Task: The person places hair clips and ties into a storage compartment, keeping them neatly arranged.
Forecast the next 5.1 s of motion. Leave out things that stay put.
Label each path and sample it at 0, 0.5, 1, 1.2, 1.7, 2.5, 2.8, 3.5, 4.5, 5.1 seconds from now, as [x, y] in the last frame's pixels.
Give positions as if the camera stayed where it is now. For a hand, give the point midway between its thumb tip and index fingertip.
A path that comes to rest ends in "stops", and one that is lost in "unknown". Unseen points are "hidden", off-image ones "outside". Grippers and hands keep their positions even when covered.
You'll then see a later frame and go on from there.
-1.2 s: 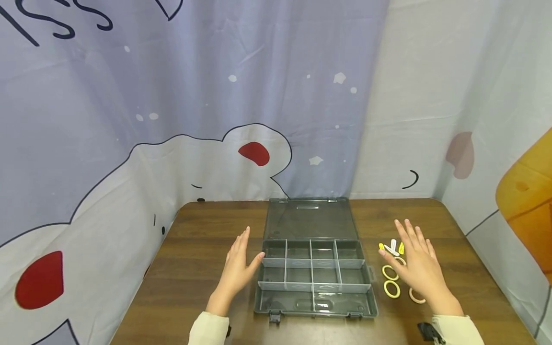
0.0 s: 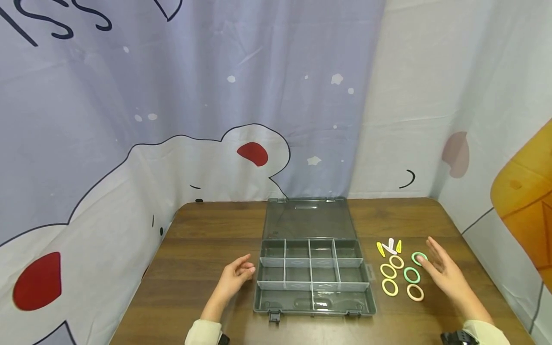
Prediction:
green hair tie: [419, 259] [419, 259] [419, 259] [420, 259] [419, 258] [425, 263] [417, 257] [378, 238] [308, 235] [281, 236]
left hand: [250, 260] [254, 267] [256, 269] stops
right hand: [419, 244] [422, 251] [420, 254] [418, 255] [416, 259] [420, 258] [414, 253] [379, 234] [309, 232] [283, 233]

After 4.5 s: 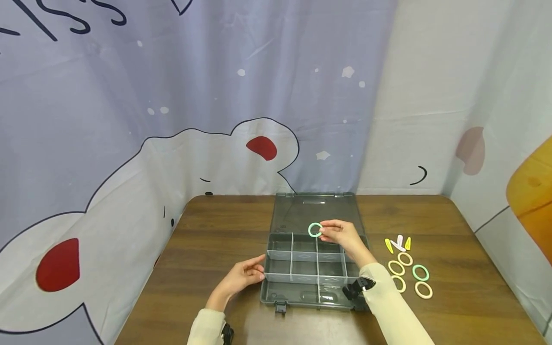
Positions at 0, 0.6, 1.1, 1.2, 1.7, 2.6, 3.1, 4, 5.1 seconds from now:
green hair tie: [315, 230] [288, 230] [277, 234] [276, 236] [275, 239] [275, 242] [281, 248] stops
right hand: [317, 226] [290, 227] [278, 230] [277, 231] [276, 235] [276, 236] [278, 232] [304, 215] [381, 222]

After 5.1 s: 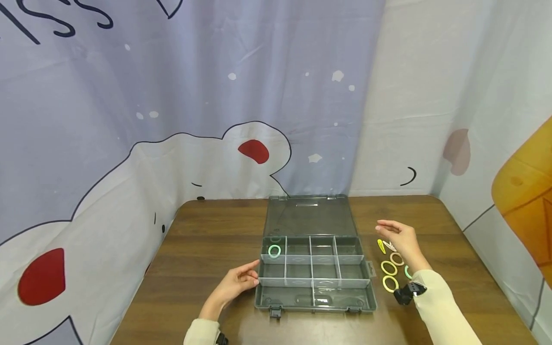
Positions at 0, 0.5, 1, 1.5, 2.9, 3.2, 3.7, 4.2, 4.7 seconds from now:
green hair tie: [412, 272] [412, 272] [412, 272] [412, 272] [417, 264] [409, 257] [388, 238] [360, 228] [338, 226]
right hand: [373, 223] [394, 237] [410, 255] [410, 266] [411, 257] [404, 251] [386, 234] [359, 225] [336, 223]

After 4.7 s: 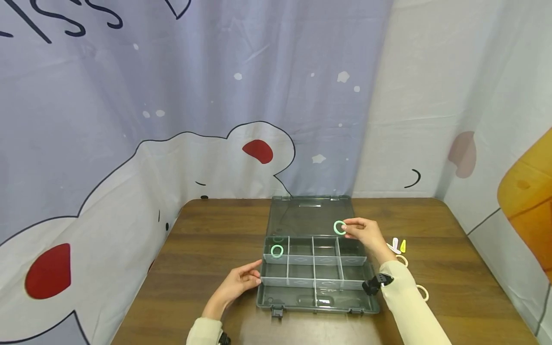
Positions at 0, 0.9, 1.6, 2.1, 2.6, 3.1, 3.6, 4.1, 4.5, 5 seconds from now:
green hair tie: [341, 227] [303, 235] [295, 243] [295, 246] [295, 247] [299, 255] stops
right hand: [339, 224] [302, 232] [295, 239] [294, 241] [294, 242] [296, 240] [307, 232] [328, 225] [353, 226] [386, 237]

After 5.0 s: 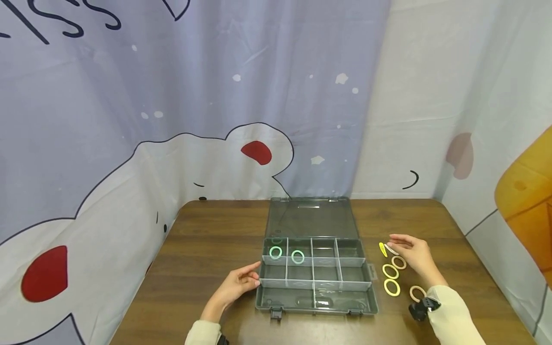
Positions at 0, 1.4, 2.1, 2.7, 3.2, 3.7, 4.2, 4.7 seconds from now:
peach hair tie: [398, 263] [399, 262] [404, 260] [395, 247] [377, 237] [355, 234] [336, 236] [322, 241]
right hand: [384, 238] [398, 261] [401, 256] [394, 241] [377, 232] [355, 231] [336, 232] [322, 237]

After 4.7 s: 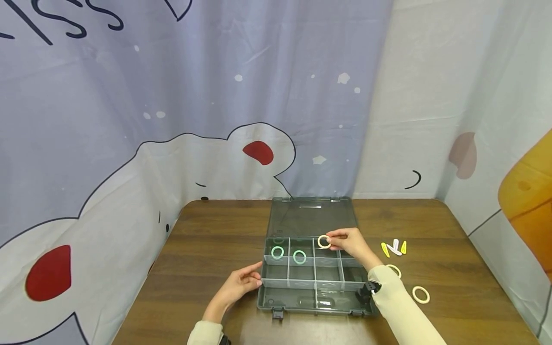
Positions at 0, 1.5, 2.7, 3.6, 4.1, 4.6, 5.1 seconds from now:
peach hair tie: [324, 241] [318, 253] stops
peach hair tie: [421, 295] [421, 295] [421, 295] [421, 295] [423, 292] [416, 274] [394, 252]
right hand: [324, 237] [323, 239] [397, 255] [417, 289] [416, 285] [409, 265] [389, 245]

